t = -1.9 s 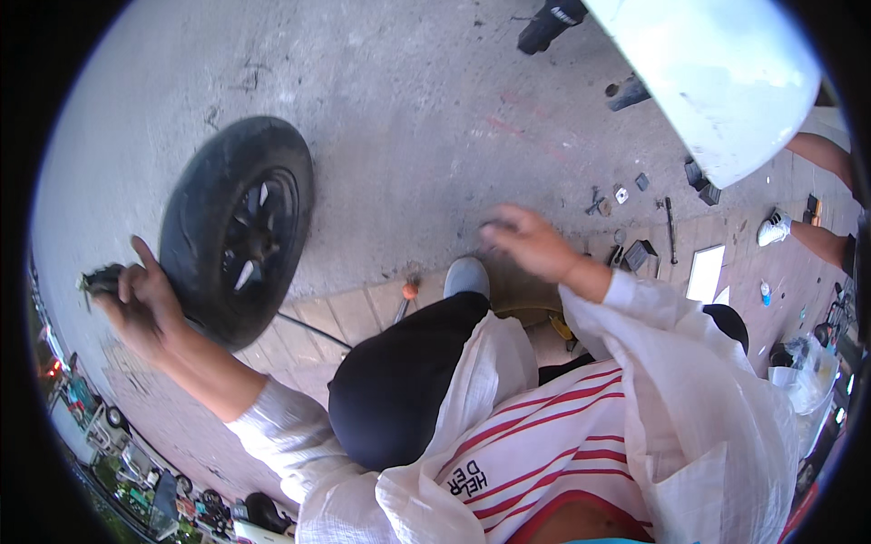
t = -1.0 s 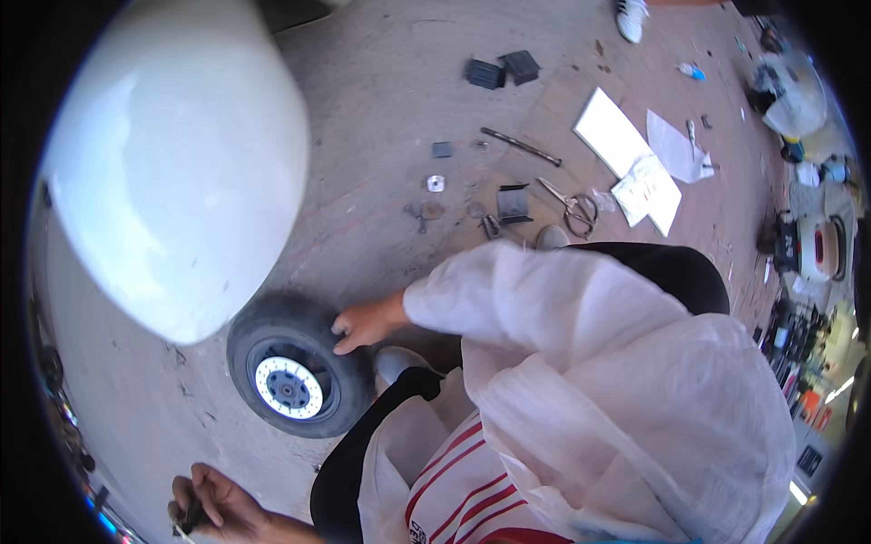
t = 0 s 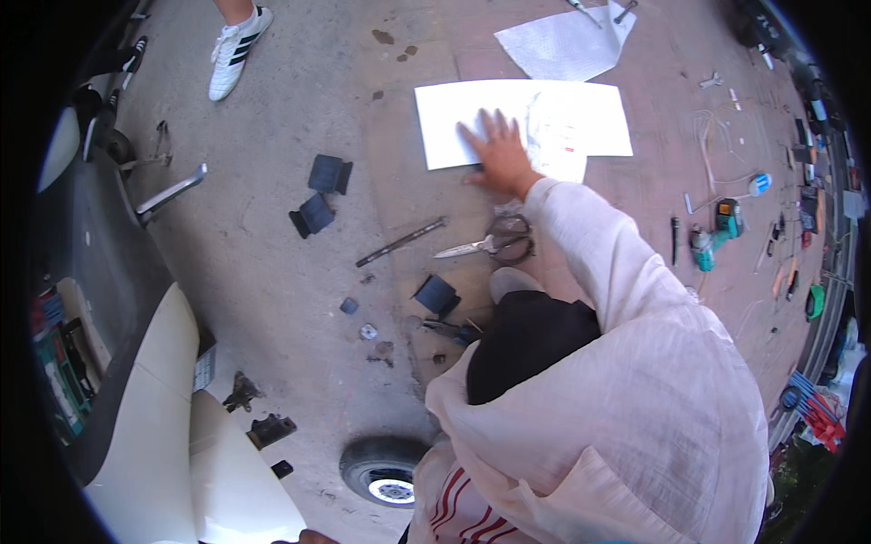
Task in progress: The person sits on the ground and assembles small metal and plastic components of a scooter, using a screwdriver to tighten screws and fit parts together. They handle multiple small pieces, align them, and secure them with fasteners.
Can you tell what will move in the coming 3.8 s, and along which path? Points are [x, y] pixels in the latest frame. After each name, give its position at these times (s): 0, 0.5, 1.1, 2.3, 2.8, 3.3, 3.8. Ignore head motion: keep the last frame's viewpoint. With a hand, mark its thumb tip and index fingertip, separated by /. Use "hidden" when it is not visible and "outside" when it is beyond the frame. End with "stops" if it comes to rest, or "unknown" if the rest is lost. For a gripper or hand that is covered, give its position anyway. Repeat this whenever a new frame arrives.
dark brake pad set: outside outside [284, 530] [246, 449] [248, 456] [233, 463] [224, 396]
brass-coloured spring clip: hidden hidden [276, 543] [243, 465] [237, 472] [206, 479] [183, 400]
white rectangular board: [523, 122] [605, 113] [625, 121] stops
white printed packet: [558, 136] [646, 131] [664, 145] stops
pair of black plastic covers: [321, 194] [321, 194] [318, 204] [476, 79] [488, 82] [497, 95] [497, 95]
left hand: outside outside [277, 525]/[260, 517] [238, 457]/[219, 433] [232, 467]/[213, 440] [201, 462]/[190, 442] [183, 386]/[186, 374]
right hand: [474, 172]/[465, 125] [579, 129]/[583, 100] [335, 223]/[307, 192] [470, 99]/[469, 90] [488, 104]/[485, 87] [441, 170]/[439, 149] [607, 213]/[618, 202]

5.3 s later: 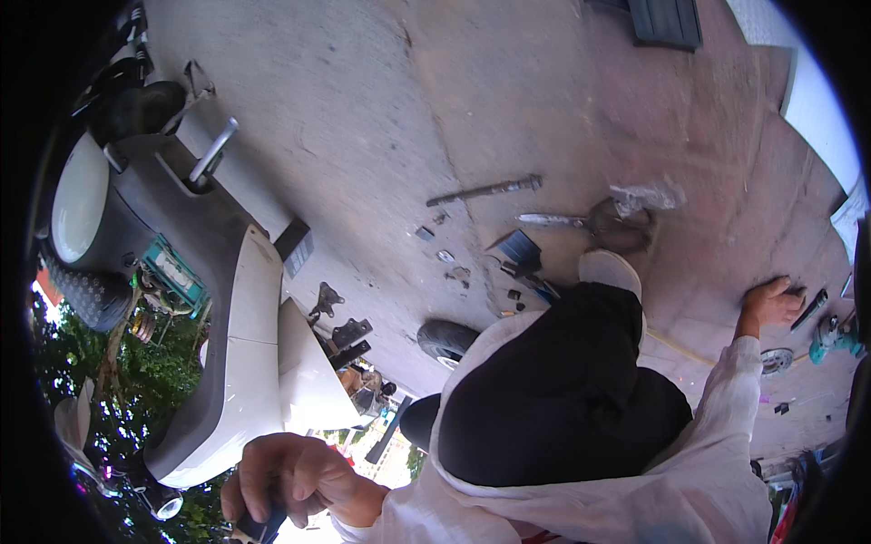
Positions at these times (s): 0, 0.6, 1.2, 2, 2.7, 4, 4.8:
dark brake pad set: [261, 520] [270, 495] [287, 445] hidden hidden [330, 465] [332, 468]
brass-coloured spring clip: hidden [251, 502] hidden hidden hidden hidden [326, 478]
metal scissors: [595, 223] [595, 223] [595, 223] [595, 223] [595, 223] [584, 227] [761, 238]
left hand: [233, 505]/[239, 515] [255, 496]/[243, 492] [262, 437]/[262, 448] [292, 467]/[288, 459] [300, 477]/[300, 466] [324, 472]/[319, 465] [324, 469]/[320, 466]
right hand: [786, 272]/[803, 290] [784, 266]/[803, 279] [780, 265]/[799, 280] [719, 235]/[771, 239] unknown

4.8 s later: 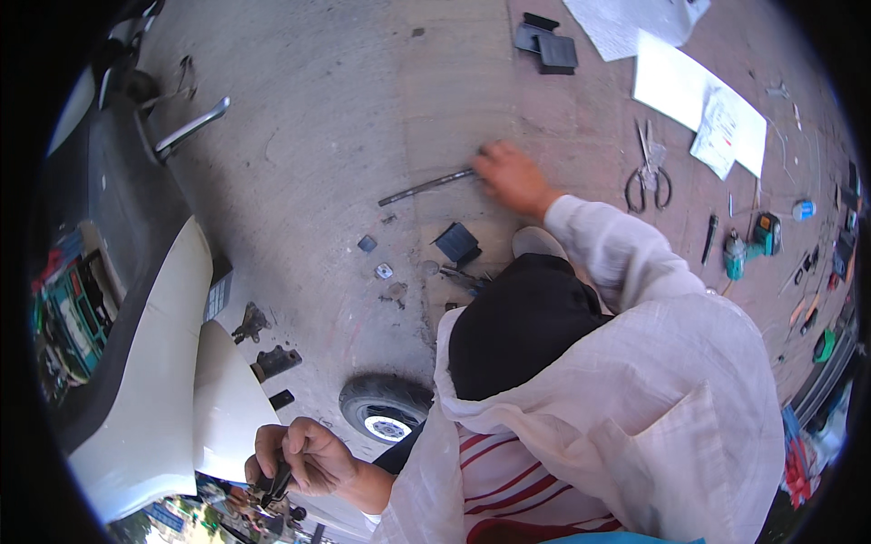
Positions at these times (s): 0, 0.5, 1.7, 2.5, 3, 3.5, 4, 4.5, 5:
dark brake pad set: [278, 481] [279, 472] [278, 377] [285, 393] [305, 363] [319, 344] [321, 346] [318, 345] [310, 350]
brass-coloured spring clip: [268, 500] [270, 492] [240, 440] [261, 463] [282, 419] [292, 390] [294, 381] [291, 373] [282, 386]
long steel axle bolt: [433, 184] [494, 151] [476, 274] stops
left hand: [265, 482]/[258, 481] [267, 466]/[258, 475] [268, 388]/[270, 373] [286, 388]/[282, 373] [304, 363]/[301, 348] [321, 350]/[316, 340] [323, 351]/[322, 341] [317, 355]/[317, 345] [319, 355]/[306, 348]
right hand: [494, 176]/[486, 164] [521, 169]/[515, 153] [269, 383]/[254, 366] [290, 402]/[267, 394] [309, 367]/[302, 357] [320, 342]/[311, 331] [320, 344]/[310, 336] [320, 337]/[305, 330] [317, 344]/[300, 333]

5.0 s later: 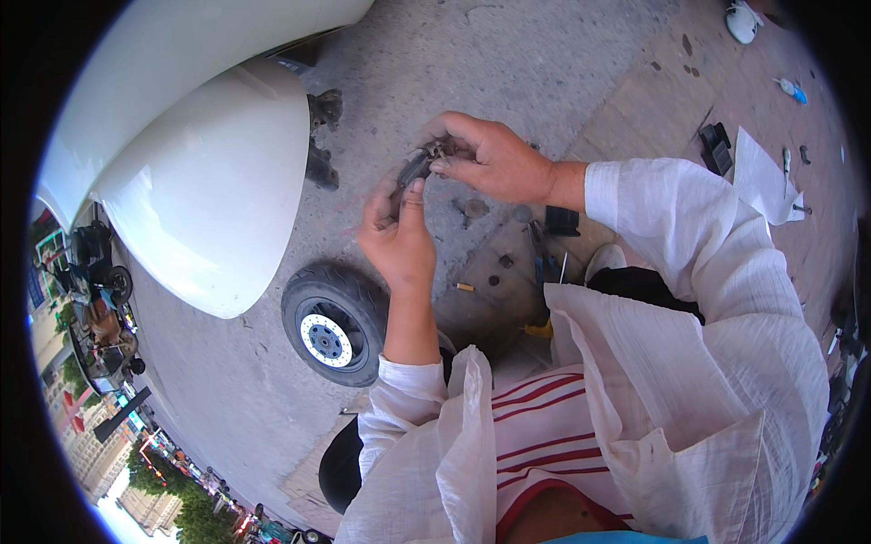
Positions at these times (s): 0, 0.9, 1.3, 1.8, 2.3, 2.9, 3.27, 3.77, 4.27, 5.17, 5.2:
dark brake pad set: [414, 170] [380, 183] [364, 195] [354, 237] [329, 209] [324, 212] [329, 215] [340, 216] [410, 174] [483, 172] [483, 171]
brass-coloured spring clip: [435, 150] hidden hidden hidden hidden hidden [562, 110] stops
black brake caliper bracket: [324, 109] [324, 109] [324, 109] [330, 115] [348, 143] [351, 150] [336, 165] [329, 144] [322, 107] stops
worn brake pad with square silver back: [481, 183] [481, 183] [481, 183] [481, 183] hidden hidden hidden hidden [472, 137] [689, 111] [689, 108]
left hand: [416, 185]/[403, 167] [380, 198]/[365, 180] [369, 205]/[354, 189] [356, 247]/[345, 235] [331, 222]/[322, 210] [328, 222]/[321, 212] [329, 222]/[325, 215] [339, 217]/[339, 213] [413, 184]/[400, 166] [484, 181]/[474, 164] [484, 181]/[475, 164]
right hand: [438, 169]/[428, 143] [557, 105]/[545, 94] [514, 123]/[498, 92] [343, 129]/[330, 108] [352, 124]/[349, 149] [344, 134]/[345, 152] [333, 156]/[336, 169] [346, 137]/[346, 144] [459, 162]/[446, 132] [715, 109]/[709, 101] [719, 106]/[712, 97]

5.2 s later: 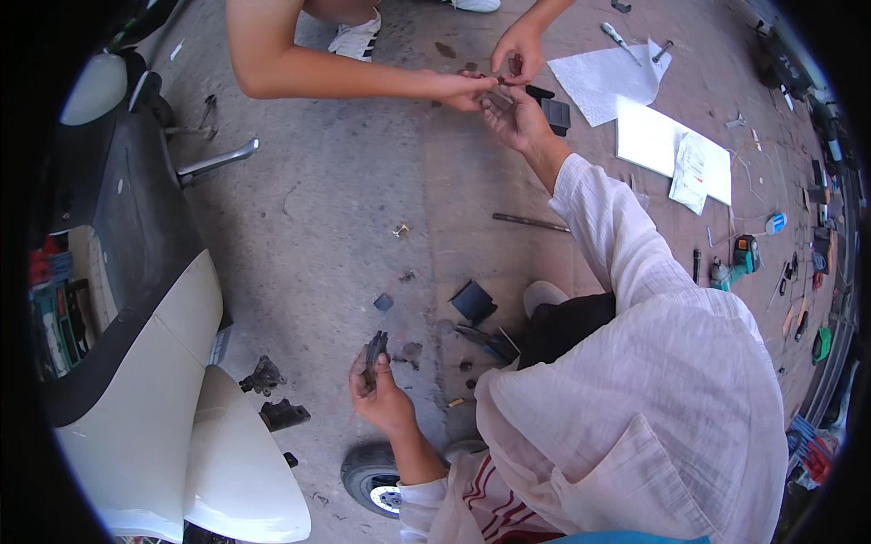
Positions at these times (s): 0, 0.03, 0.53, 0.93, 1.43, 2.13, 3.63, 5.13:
dark brake pad set: [376, 351] [375, 351] [375, 352] [375, 353] [353, 365] [348, 369] [360, 363] [341, 378]
worn brake pad with square silver back: [499, 99] [497, 98] [443, 118] [422, 174] [401, 206] [404, 294] [418, 255] [432, 216]
left hand: [380, 358]/[367, 350] [381, 358]/[367, 350] [382, 357]/[369, 348] [381, 359]/[369, 350] [355, 369]/[343, 361] [352, 379]/[342, 372] [364, 372]/[356, 364] [344, 387]/[336, 380]
right hand: [505, 88]/[495, 86] [504, 82]/[493, 80] [449, 118]/[446, 109] [421, 174]/[415, 167] [397, 213]/[385, 213] [416, 304]/[389, 294] [425, 253]/[412, 254] [438, 219]/[428, 216]

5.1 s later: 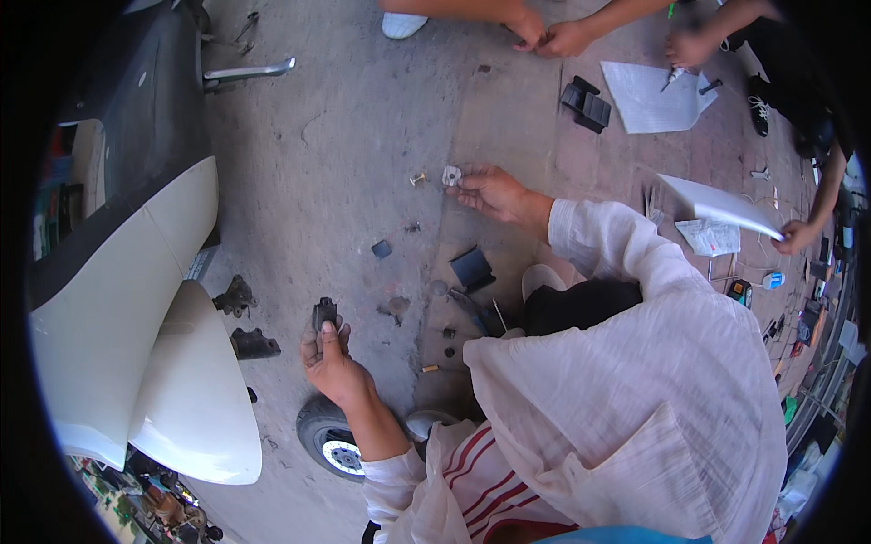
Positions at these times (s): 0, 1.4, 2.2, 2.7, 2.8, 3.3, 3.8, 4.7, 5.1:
dark brake pad set: [324, 317] [317, 353] [333, 311] [339, 305] [339, 305] [341, 306] [349, 304] [317, 340] hidden
worn brake pad with square silver back: [452, 175] [462, 215] stops
worn grey-brown brake pad: [399, 305] [396, 300] [415, 222] [424, 211] [424, 211] [423, 209] [451, 193] [469, 134] [292, 361]
left hand: [326, 327]/[318, 318] [319, 362]/[311, 353] [335, 318]/[328, 310] [341, 314]/[333, 306] [340, 315]/[332, 307] [342, 317]/[335, 308] [354, 312]/[342, 301] [322, 348]/[305, 334] [274, 506]/[250, 494]
right hand: [458, 180]/[448, 174] [408, 305]/[390, 298] [427, 226]/[408, 215] [435, 217]/[418, 207] [434, 216]/[416, 206] [435, 216]/[414, 204] [456, 198]/[448, 184] [454, 148]/[454, 123] [479, 499]/[401, 530]

